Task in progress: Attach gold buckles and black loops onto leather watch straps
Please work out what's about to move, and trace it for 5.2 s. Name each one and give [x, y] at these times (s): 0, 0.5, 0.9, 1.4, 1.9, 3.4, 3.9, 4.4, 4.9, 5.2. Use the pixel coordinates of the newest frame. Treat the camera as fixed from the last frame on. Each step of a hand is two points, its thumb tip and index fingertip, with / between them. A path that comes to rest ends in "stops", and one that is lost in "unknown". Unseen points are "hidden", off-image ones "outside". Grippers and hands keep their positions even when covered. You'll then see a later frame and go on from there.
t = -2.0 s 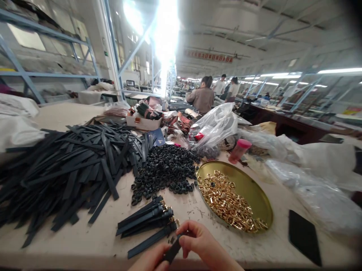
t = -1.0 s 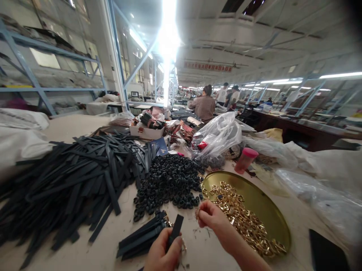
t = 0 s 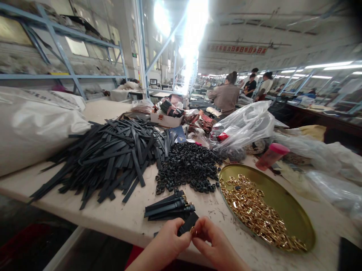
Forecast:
black leather strap: [188, 225] [190, 226] [191, 229] [190, 235] [196, 232] hidden [195, 212] [198, 234] [191, 228] [192, 235]
gold buckle: [193, 230] [197, 221] [198, 224] [190, 235] [193, 237] hidden hidden hidden [192, 231] [192, 233]
small black loop: hidden hidden hidden hidden hidden [206, 183] [203, 210] [200, 220] [196, 232] [197, 236]
left hand: [191, 232]/[189, 238] [190, 229]/[190, 241] [191, 234]/[192, 245] stops
right hand: [194, 240]/[193, 234] [201, 219]/[198, 214] [202, 224]/[200, 220] [193, 232]/[192, 233] [199, 230]/[194, 237] [206, 185]/[205, 186] [206, 209]/[206, 216] [200, 227]/[194, 225] [208, 221]/[194, 228] [201, 226]/[197, 233]

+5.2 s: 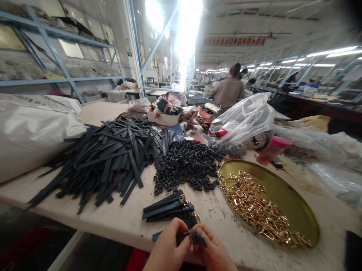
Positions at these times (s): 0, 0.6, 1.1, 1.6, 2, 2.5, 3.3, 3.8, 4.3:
black leather strap: [189, 238] [191, 239] [193, 246] [196, 261] [197, 263] [190, 253] [188, 264] [186, 260] [192, 269]
gold buckle: [189, 236] [190, 240] [189, 238] [191, 241] [195, 247] [203, 242] hidden hidden hidden
small black loop: [195, 238] [194, 242] [193, 246] hidden hidden hidden hidden hidden [189, 270]
left hand: [191, 235]/[188, 237] [191, 244]/[193, 238] [194, 243]/[185, 248] [193, 249]/[188, 248] [197, 250]/[191, 257] [197, 253]/[196, 252] outside/[190, 253] outside/[193, 253] outside/[196, 253]
right hand: [198, 228]/[195, 235] [201, 234]/[194, 236] [202, 237]/[194, 247] [195, 250]/[194, 251] [198, 252]/[197, 257] [194, 239]/[199, 243] [189, 251]/[194, 256] [189, 264]/[190, 259] [191, 269]/[193, 263]

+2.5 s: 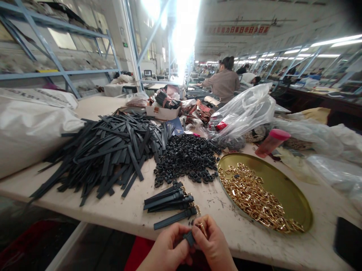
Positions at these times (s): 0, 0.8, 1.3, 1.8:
black leather strap: [189, 239] [188, 249] [186, 245] [191, 253]
left hand: [196, 239]/[195, 238] [187, 258]/[189, 239] [187, 256]/[192, 239] [191, 261]/[195, 239]
right hand: [193, 227]/[198, 230] [189, 237]/[193, 242] [188, 249]/[189, 244] [191, 253]/[192, 248]

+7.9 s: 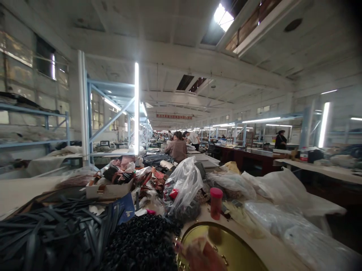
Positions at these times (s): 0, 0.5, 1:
red-handled thread snips: [180, 247] outside outside
right hand: [203, 231]/[197, 226] outside outside

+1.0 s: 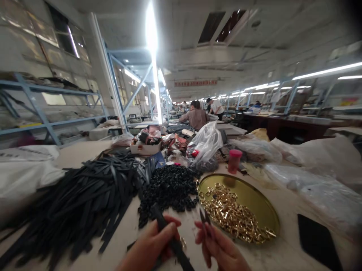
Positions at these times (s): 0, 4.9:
red-handled thread snips: [205, 222] [210, 176]
right hand: [208, 242]/[195, 229] [220, 172]/[222, 172]

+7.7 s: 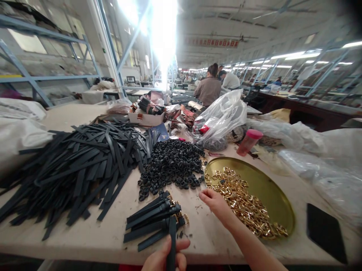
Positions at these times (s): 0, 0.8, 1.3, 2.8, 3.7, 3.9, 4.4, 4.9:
black leather strap: [172, 242] [172, 251] outside [187, 256] [185, 239] [186, 237] stops
gold buckle: hidden hidden hidden hidden [198, 232] [195, 229] [189, 224] [184, 234]
small black loop: hidden [189, 210] [189, 224] [195, 235] hidden hidden hidden hidden
left hand: [174, 234]/[189, 244] [172, 228]/[185, 230] [180, 239]/[188, 236] outside/[196, 242] [182, 242]/[182, 253] [186, 240]/[183, 249] [186, 234]/[182, 248] [187, 242]/[187, 247]
right hand: [200, 193]/[200, 198] [189, 207]/[196, 214] [192, 219]/[189, 219] [195, 228]/[198, 238] [197, 223]/[191, 217] [194, 219]/[188, 214] [189, 219]/[187, 212] [187, 234]/[185, 230]

